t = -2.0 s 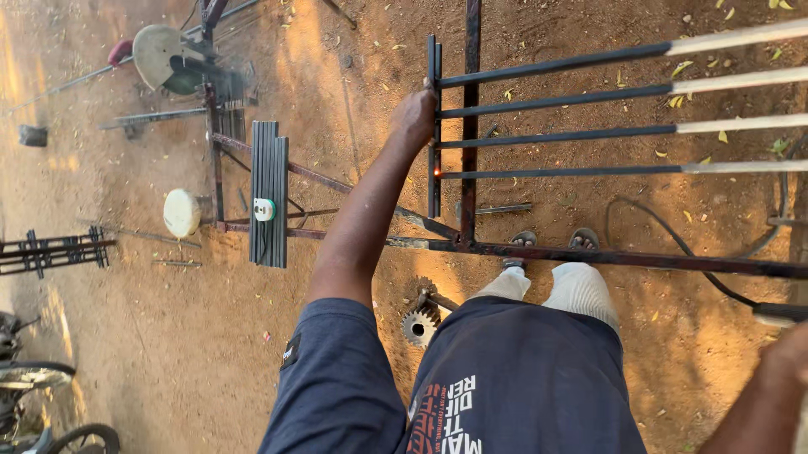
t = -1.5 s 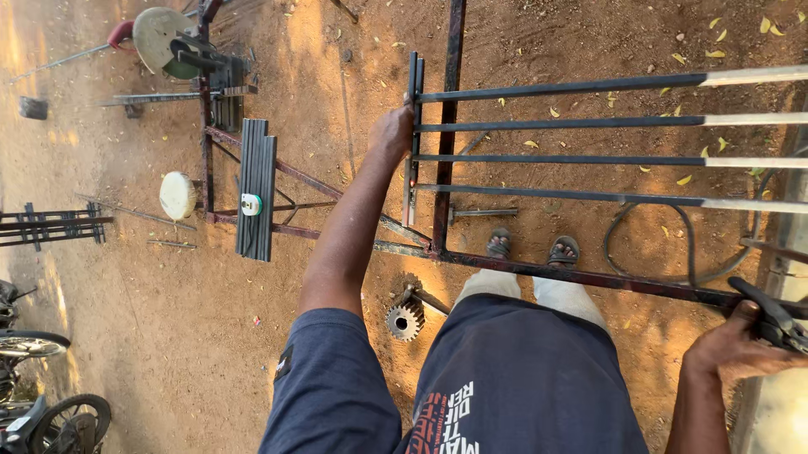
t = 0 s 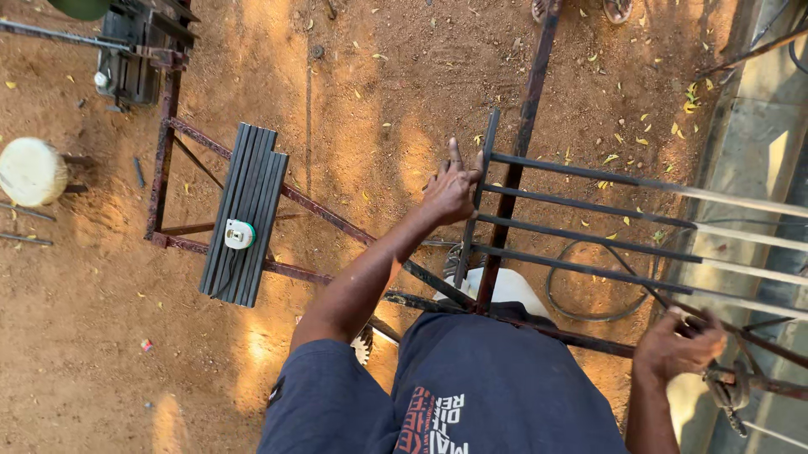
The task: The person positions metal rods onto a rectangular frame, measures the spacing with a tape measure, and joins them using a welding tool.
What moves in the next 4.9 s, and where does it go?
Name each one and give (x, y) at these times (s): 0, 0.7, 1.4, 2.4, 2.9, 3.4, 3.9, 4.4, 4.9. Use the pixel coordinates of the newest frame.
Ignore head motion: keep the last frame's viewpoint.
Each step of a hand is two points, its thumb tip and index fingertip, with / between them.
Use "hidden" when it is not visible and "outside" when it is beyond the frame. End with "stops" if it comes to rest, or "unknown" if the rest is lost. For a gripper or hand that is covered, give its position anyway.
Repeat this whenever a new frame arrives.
metal grille of four long rods with crossbars: (644, 233) (639, 230) (628, 230) (627, 229) (606, 223) (651, 235) stops
white and green tape measure: (239, 235) (239, 235) (239, 235) (239, 235) (234, 226) (439, 239) (482, 276) (431, 298) (435, 291)
left hand: (470, 212)/(486, 156) (472, 207)/(484, 153) (473, 203)/(479, 151) (394, 195)/(393, 193) (267, 220)/(219, 218) (447, 254)/(436, 211) (498, 290)/(490, 241) (447, 289)/(442, 287) (453, 279)/(451, 272)
right hand: (676, 313)/(705, 314) (643, 289)/(666, 286) (643, 298)/(663, 289) (635, 294)/(653, 288) (621, 262)/(635, 251) (499, 259)/(494, 242) (492, 266)/(490, 266) (572, 185)/(570, 190) (516, 259)/(513, 251)

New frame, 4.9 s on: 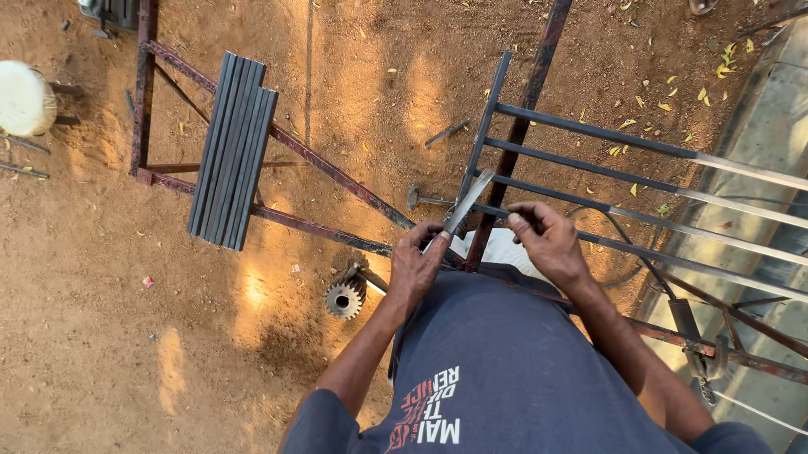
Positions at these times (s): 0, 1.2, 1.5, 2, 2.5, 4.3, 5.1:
metal grille of four long rods with crossbars: (656, 206) (682, 212) (686, 202) (706, 202) (706, 202) (723, 243) (723, 243)
white and green tape measure: (425, 246) (437, 300) (435, 295) (439, 299) (441, 300) hidden (203, 191)
black welding electrode holder: (691, 340) (691, 340) (691, 340) (691, 340) (691, 340) (691, 340) (675, 327)
left hand: (445, 236)/(444, 229) (445, 284)/(440, 284) (442, 279)/(437, 280) (448, 284)/(442, 285) (450, 285)/(444, 285) (330, 141)/(322, 130) (628, 225)/(634, 213)
right hand: (511, 220)/(510, 212) (584, 127)/(592, 119) (586, 131)/(592, 120) (598, 133)/(602, 124) (604, 136)/(605, 126) (596, 307)/(610, 302) (709, 325)/(671, 296)

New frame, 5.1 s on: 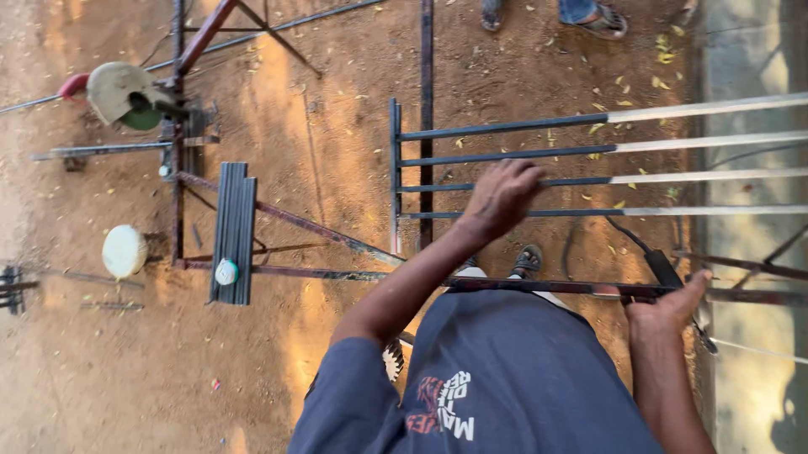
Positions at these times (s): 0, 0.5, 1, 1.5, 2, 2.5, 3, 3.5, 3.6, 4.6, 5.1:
metal grille of four long rods with crossbars: (612, 164) (584, 166) (568, 161) (542, 169) stops
black welding electrode holder: (672, 282) (672, 290) (610, 329) (456, 206) (443, 190) (442, 186) (440, 188) (438, 195) stops
left hand: (538, 186)/(539, 175) (499, 122)/(501, 121) (489, 93)/(474, 88) (499, 132)/(497, 118) (500, 127)/(501, 123) (501, 130)/(498, 128) (500, 128)/(500, 125) (492, 129)/(498, 128) stops
right hand: (712, 271)/(669, 257) (720, 283)/(695, 273) (579, 332)/(603, 314) (429, 235)/(483, 193) (414, 233)/(469, 185) (411, 232)/(464, 184) (410, 235)/(463, 187) stops

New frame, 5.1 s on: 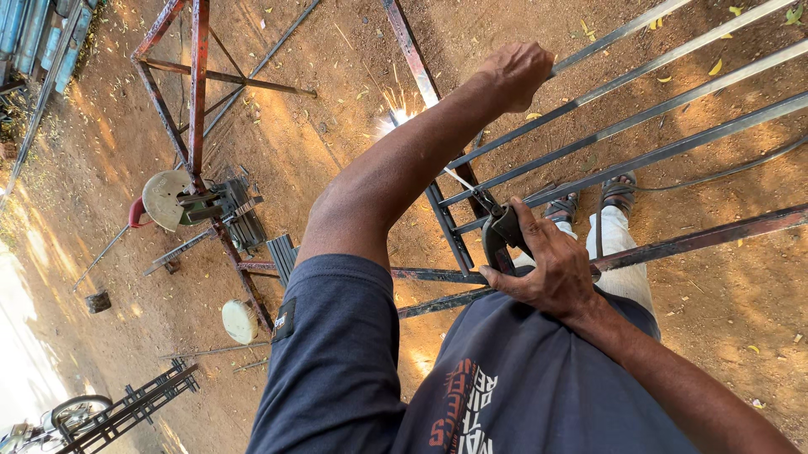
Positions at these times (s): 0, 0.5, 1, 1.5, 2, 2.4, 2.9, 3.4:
metal grille of four long rods with crossbars: (612, 106) (615, 104) (613, 102) (615, 96) (658, 64) (661, 70) (735, 25) (711, 49)
black welding electrode holder: (502, 232) (502, 231) (505, 231) (556, 226) outside outside outside outside
left hand: (518, 81)/(526, 73) (519, 85)/(525, 77) (518, 86)/(523, 79) (518, 85)/(520, 77) (508, 90)/(507, 83) (500, 91)/(496, 94) (637, 18)/(617, 31) (650, 17)/(628, 32)
right hand: (487, 275)/(520, 198) (486, 275)/(519, 198) (486, 273)/(518, 194) (531, 277)/(574, 194) outside outside outside outside

